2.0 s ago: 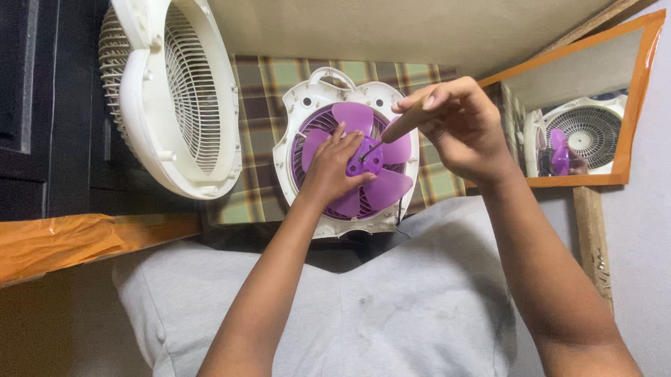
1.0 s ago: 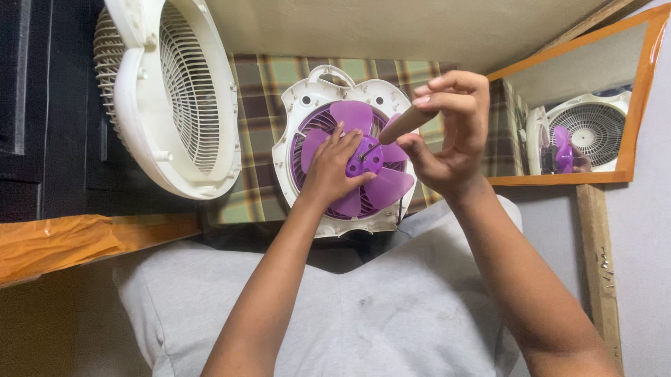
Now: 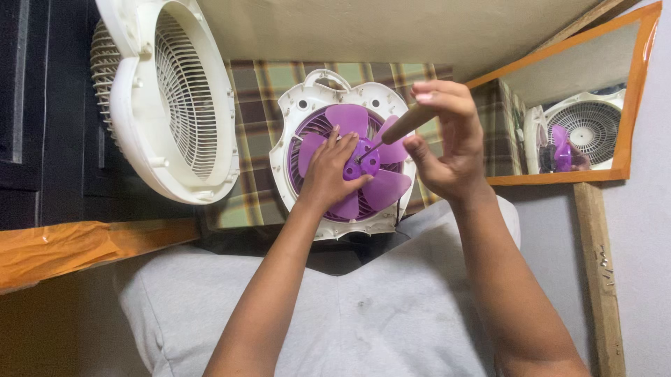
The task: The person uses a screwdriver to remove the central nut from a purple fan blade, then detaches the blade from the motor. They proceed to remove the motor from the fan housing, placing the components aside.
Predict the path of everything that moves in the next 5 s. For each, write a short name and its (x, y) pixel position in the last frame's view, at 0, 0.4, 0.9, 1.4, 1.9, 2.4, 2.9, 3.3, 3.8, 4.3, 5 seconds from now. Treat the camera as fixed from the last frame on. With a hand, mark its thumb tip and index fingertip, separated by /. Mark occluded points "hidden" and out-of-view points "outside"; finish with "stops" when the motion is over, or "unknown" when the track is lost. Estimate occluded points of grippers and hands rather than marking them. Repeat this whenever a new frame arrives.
wooden-handled screwdriver: (396, 130) (395, 134) (400, 129) (404, 132) (416, 127) (414, 125) (406, 140) (404, 139) (404, 141) (409, 140) (411, 137)
left hand: (372, 182)/(355, 136) (371, 181)/(357, 135) (371, 181)/(356, 135) (372, 181)/(357, 135) (371, 181)/(358, 135) (372, 182)/(358, 135) (369, 180)/(358, 135) (369, 179)/(356, 135) (368, 179)/(355, 134) (369, 179)/(355, 133) (363, 168)/(359, 143)
right hand: (403, 138)/(422, 101) (398, 134)/(417, 113) (418, 118)/(442, 104) (408, 122)/(448, 94) (427, 115)/(477, 86) (429, 118)/(476, 85) (422, 137)/(467, 109) (428, 132)/(463, 112) (418, 139)/(459, 112) (420, 136)/(457, 104) (419, 138)/(465, 110)

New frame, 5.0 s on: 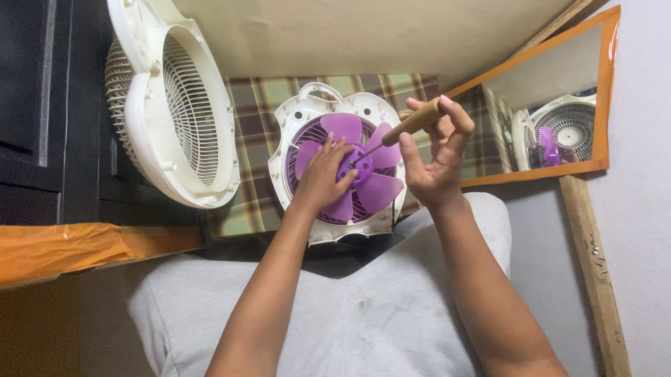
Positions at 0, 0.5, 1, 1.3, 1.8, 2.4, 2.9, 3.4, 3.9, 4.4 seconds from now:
left hand: (357, 171)/(352, 148) (355, 171)/(349, 161) (360, 181)/(344, 141) stops
right hand: (404, 136)/(440, 105) (409, 135)/(444, 106) (402, 139)/(445, 107) (412, 128)/(449, 96) (419, 125)/(452, 100) (407, 141)/(450, 110) (409, 136)/(449, 109) (415, 133)/(454, 111) (412, 128)/(452, 106) (411, 133)/(455, 110)

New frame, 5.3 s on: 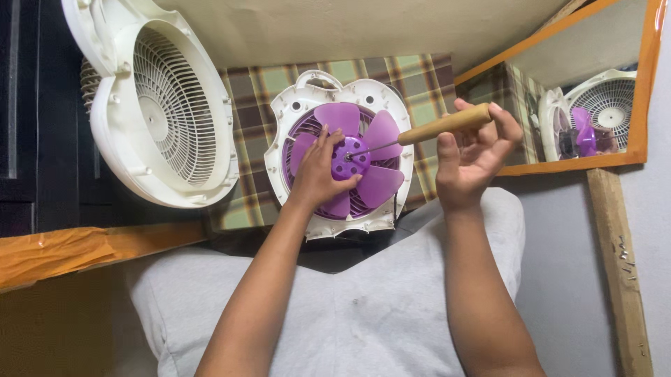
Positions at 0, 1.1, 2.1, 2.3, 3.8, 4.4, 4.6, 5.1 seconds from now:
wooden-handled screwdriver: (414, 136) (371, 144) (367, 124) (365, 125) (364, 124) (370, 125) (370, 122) (390, 116)
small metal screw: (348, 156) (337, 159) (339, 161) (339, 161) (335, 161) (337, 159) stops
right hand: (443, 133)/(492, 115) (386, 145)/(428, 125) (350, 123)/(391, 85) (364, 117)/(395, 82) (359, 109)/(382, 89) (362, 124)/(395, 93) (383, 115)/(405, 86) (415, 98)/(449, 77)

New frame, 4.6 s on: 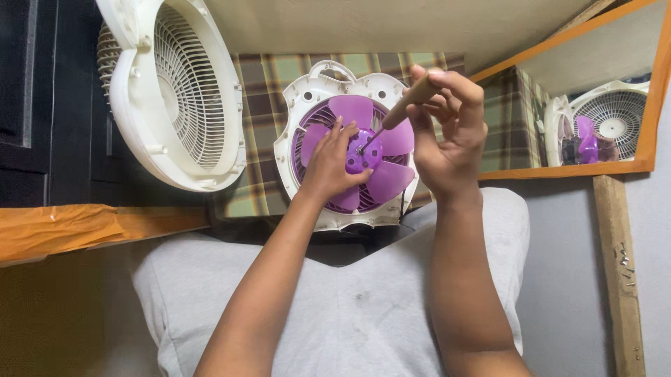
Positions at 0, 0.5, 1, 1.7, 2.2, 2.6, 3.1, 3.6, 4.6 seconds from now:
wooden-handled screwdriver: (396, 115) (416, 111) (413, 112) (396, 124) (392, 121) (395, 120) (492, 102) (448, 104) (432, 127)
left hand: (369, 174)/(355, 129) (369, 175)/(356, 132) (369, 174)/(359, 133) (363, 162)/(357, 147) (361, 159)/(357, 147) (362, 157)/(358, 149) (360, 155)/(356, 148) (362, 156)/(353, 149) (356, 153)/(360, 147)
right hand: (409, 109)/(437, 80) (442, 94)/(480, 74) (437, 95)/(473, 76) (386, 126)/(422, 96) (391, 118)/(408, 94) (406, 117)/(424, 88) (536, 93)/(596, 80) (496, 121)/(503, 118) (455, 151)/(451, 151)

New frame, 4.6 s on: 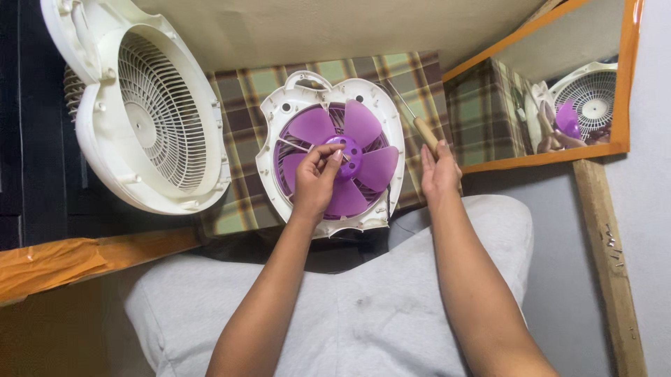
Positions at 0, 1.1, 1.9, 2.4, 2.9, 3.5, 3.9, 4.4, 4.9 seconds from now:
purple fan blade: (340, 157) (340, 157) (340, 157) (340, 157) (337, 164) (346, 152) (371, 129) (378, 111) (349, 138)
small metal screw: (344, 156) (396, 153) (392, 155) (388, 157) (374, 162) (389, 152) (411, 140) (401, 152) (361, 162)
left hand: (339, 155)/(344, 148) (388, 157)/(388, 149) (326, 169)/(323, 157) (290, 179)/(292, 162) (292, 186)/(286, 170) (337, 180)/(324, 155) (377, 156)/(364, 131) (365, 140)/(363, 119) (334, 160)/(337, 153)
right hand: (443, 142)/(439, 143) (407, 155)/(405, 149) (396, 161)/(395, 157) (391, 159)/(391, 157) (384, 165)/(383, 163) (398, 151)/(394, 149) (420, 141)/(418, 142) (407, 143)/(406, 142) (375, 173)/(367, 168)

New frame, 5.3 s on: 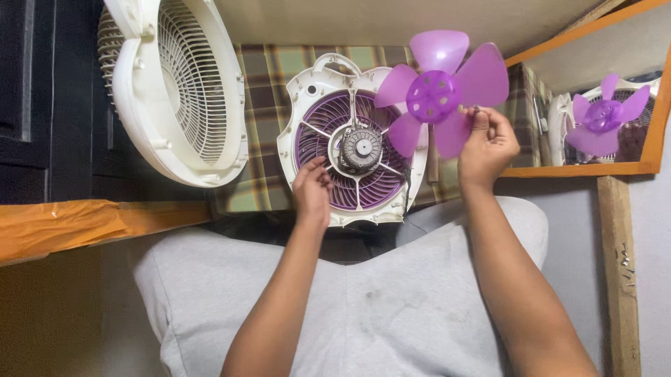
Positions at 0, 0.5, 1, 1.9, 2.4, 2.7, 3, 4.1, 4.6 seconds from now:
purple fan blade: (433, 96) (396, 100) (317, 98) (190, 88) (194, 97) (190, 91) (186, 97) stops
small metal screw: (471, 111) (457, 114) (419, 123) (431, 117) (433, 117) (434, 115) (429, 116) (311, 235) (295, 219)
left hand: (321, 171)/(324, 160) (321, 159)/(320, 158) (305, 142)/(309, 142) (202, 121)/(190, 124) (195, 110)/(211, 130) (180, 110)/(218, 118) (190, 122)/(232, 120) (282, 169)/(293, 171) (289, 167)/(297, 167)
right hand: (478, 112)/(476, 109) (454, 120)/(449, 121) (421, 127)/(414, 127) (430, 123)/(424, 121) (433, 123)/(426, 121) (433, 123)/(426, 122) (430, 122)/(423, 122) (325, 230)/(319, 225) (303, 220)/(302, 214)

